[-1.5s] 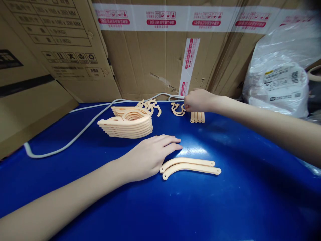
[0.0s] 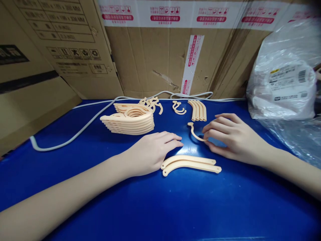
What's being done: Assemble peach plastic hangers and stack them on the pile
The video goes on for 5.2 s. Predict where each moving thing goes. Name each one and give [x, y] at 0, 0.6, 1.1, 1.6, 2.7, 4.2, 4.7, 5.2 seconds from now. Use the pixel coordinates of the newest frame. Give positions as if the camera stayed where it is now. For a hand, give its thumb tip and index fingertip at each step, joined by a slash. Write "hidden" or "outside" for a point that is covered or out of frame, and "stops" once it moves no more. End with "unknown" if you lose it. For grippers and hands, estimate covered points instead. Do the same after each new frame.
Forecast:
peach hanger hook: [196, 137] [196, 143] stops
peach notched hanger connector: hidden hidden hidden hidden [156, 103] [174, 113] [183, 136] [183, 138]
bunch of small peach hanger parts: [151, 104] [151, 104] [151, 104] [142, 99] [163, 108] stops
left hand: [167, 150]/[183, 147] [169, 147]/[183, 146] [168, 147]/[181, 146] [165, 147]/[179, 145] [166, 149]/[177, 147] [170, 144]/[175, 144] [180, 151]/[183, 129] [176, 144]/[171, 141]
right hand: [207, 141]/[206, 141] [208, 146]/[205, 147] [193, 119]/[191, 116] [140, 106]/[138, 108] [156, 106]/[159, 99] [182, 108]/[183, 107] [188, 135]/[187, 133] [189, 136]/[185, 131]

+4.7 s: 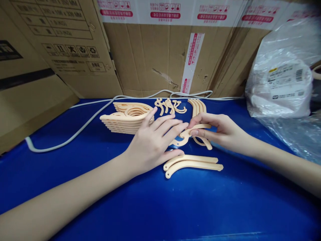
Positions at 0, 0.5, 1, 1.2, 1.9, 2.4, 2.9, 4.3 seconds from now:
peach notched hanger connector: [187, 134] [186, 136] [181, 134] [181, 134] [177, 128] [180, 134] [177, 134] [179, 130]
left hand: [183, 149]/[186, 127] [180, 142]/[174, 140] [175, 137]/[171, 135] [178, 137]/[173, 135] [177, 127]/[177, 129] [181, 138]/[187, 123] [178, 142]/[181, 128] [175, 143]/[180, 135]
right hand: [192, 133]/[190, 131] [192, 134]/[188, 130] [192, 133]/[182, 133] [191, 135]/[180, 130] [187, 143]/[183, 136] [190, 138]/[184, 130] [187, 137]/[184, 134] [189, 134]/[187, 134]

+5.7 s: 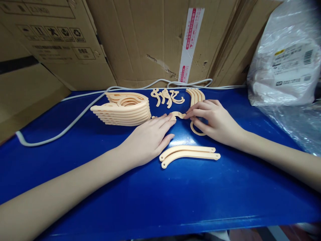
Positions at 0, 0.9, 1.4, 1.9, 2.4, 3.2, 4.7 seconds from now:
peach curved hanger arm: [190, 155] [190, 155] [190, 155] [190, 155] [191, 154] [194, 161] [172, 147]
peach hanger hook: [195, 132] [195, 132] [195, 132] [195, 132] [195, 132] [198, 116] [186, 105]
left hand: [173, 135]/[176, 121] [174, 135]/[176, 126] [175, 135]/[175, 129] [175, 132]/[178, 134] [182, 160]/[173, 159] [182, 163]/[175, 162] [183, 153]/[183, 134]
right hand: [193, 118]/[185, 120] [192, 121]/[186, 122] [192, 120]/[185, 119] [194, 116]/[188, 117] [199, 117]/[195, 118] [194, 119]/[194, 118] [186, 125]/[188, 125]

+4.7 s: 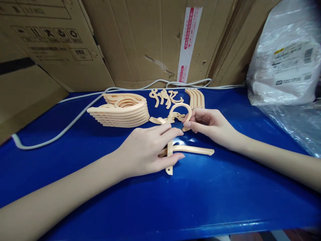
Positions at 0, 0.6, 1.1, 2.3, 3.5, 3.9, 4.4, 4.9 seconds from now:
peach curved hanger arm: [170, 149] [174, 143] [174, 133] [171, 129] [175, 131] [174, 132] stops
peach hanger hook: [184, 106] [185, 106] [191, 98] [194, 99] [196, 104] [194, 104] stops
left hand: [181, 156]/[181, 137] [172, 150]/[183, 138] [173, 139]/[185, 128] [175, 135]/[172, 133] [174, 138]/[177, 134] [173, 137]/[176, 133] [172, 138]/[173, 134] [171, 137]/[176, 132]
right hand: [184, 127]/[187, 126] [184, 123]/[187, 128] [192, 116]/[193, 120] [193, 114]/[189, 107] [193, 118]/[190, 107] [191, 120]/[188, 108] [189, 123]/[189, 110] [189, 121]/[187, 101]

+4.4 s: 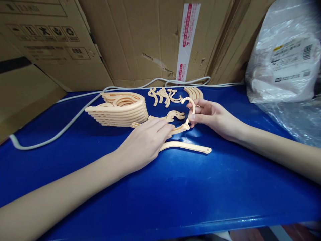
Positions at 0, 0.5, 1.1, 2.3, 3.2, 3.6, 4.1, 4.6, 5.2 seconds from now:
peach curved hanger arm: [173, 132] [173, 132] [172, 133] [169, 134] [164, 126] [150, 141] [151, 146] [151, 148] [151, 154]
peach curved hanger arm: [184, 145] [184, 145] [184, 145] [184, 145] [184, 145] [176, 143] [179, 140] [184, 135] [183, 140]
peach hanger hook: [192, 102] [193, 103] [193, 103] [193, 105] [181, 102] [171, 101] [167, 105] [170, 111] [175, 112]
left hand: [170, 136]/[172, 133] [169, 135]/[174, 130] [172, 136]/[179, 121] [168, 138]/[175, 124] [174, 130]/[167, 134] [172, 128]/[164, 129] [169, 127]/[170, 126] [172, 128]/[176, 131] [176, 136]/[177, 138]
right hand: [187, 121]/[188, 108] [188, 119]/[185, 98] [188, 115]/[184, 98] [190, 116]/[184, 100] [178, 149]/[182, 144] [178, 146]/[179, 143] [187, 139]/[179, 142] [180, 141]/[188, 140] [179, 144]/[187, 140]

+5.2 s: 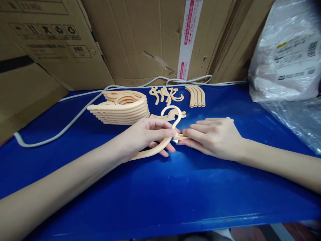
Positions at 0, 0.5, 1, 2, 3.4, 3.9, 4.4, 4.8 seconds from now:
peach curved hanger arm: [153, 151] [153, 150] [159, 147] [160, 146] [126, 134] [128, 132] stops
peach curved hanger arm: [185, 137] [183, 137] [184, 136] [183, 136] [193, 133] [192, 131] [190, 130] [188, 129]
peach hanger hook: [177, 110] [174, 107] [178, 107] [178, 110] [185, 120] [188, 123] [188, 124] [183, 120]
left hand: [178, 133]/[179, 135] [178, 132]/[180, 137] [174, 130]/[180, 146] [176, 130]/[176, 148] [176, 142]/[162, 148] stops
right hand: [181, 141]/[189, 138] [181, 141]/[187, 139] [181, 140]/[194, 140] [181, 141]/[193, 141] [178, 142]/[191, 132] [177, 144]/[181, 119] [177, 146]/[180, 120] [178, 144]/[182, 122]

